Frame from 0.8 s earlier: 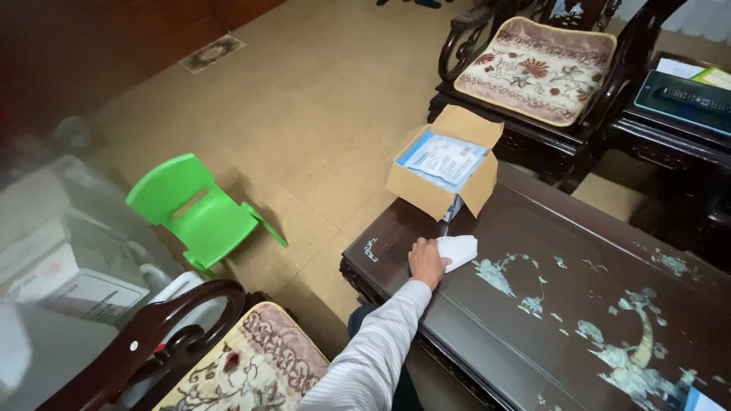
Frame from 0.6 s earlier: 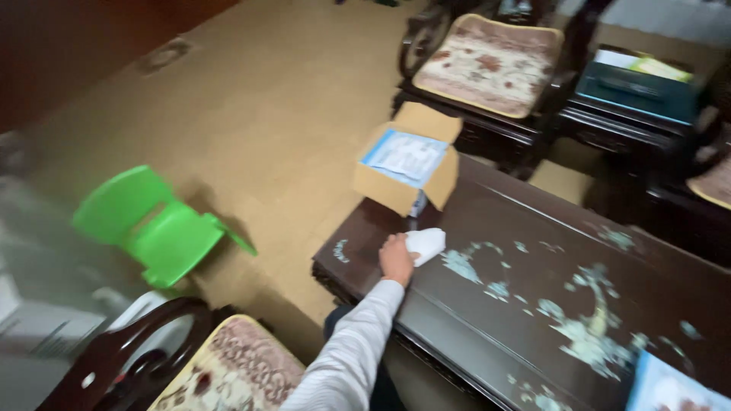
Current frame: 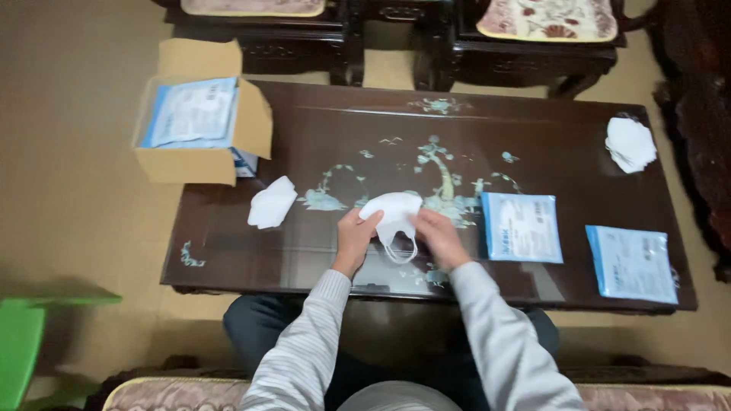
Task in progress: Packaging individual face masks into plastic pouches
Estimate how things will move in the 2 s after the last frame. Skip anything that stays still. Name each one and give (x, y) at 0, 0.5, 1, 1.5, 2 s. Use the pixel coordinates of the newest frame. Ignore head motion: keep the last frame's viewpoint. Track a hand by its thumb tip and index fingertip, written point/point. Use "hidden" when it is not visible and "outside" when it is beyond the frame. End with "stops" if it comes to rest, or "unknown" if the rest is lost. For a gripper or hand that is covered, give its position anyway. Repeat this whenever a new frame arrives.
white folded face mask: (392, 211) (397, 208) (400, 236) (398, 221) (398, 223)
left hand: (383, 210)/(376, 209) (395, 217)/(392, 221) (394, 230)/(394, 223) (397, 216)/(393, 216) (399, 217)/(392, 216)
right hand: (411, 216)/(406, 217) (403, 219)/(405, 223) (421, 215)/(410, 218) (424, 216)/(429, 211) (485, 229)/(509, 216)

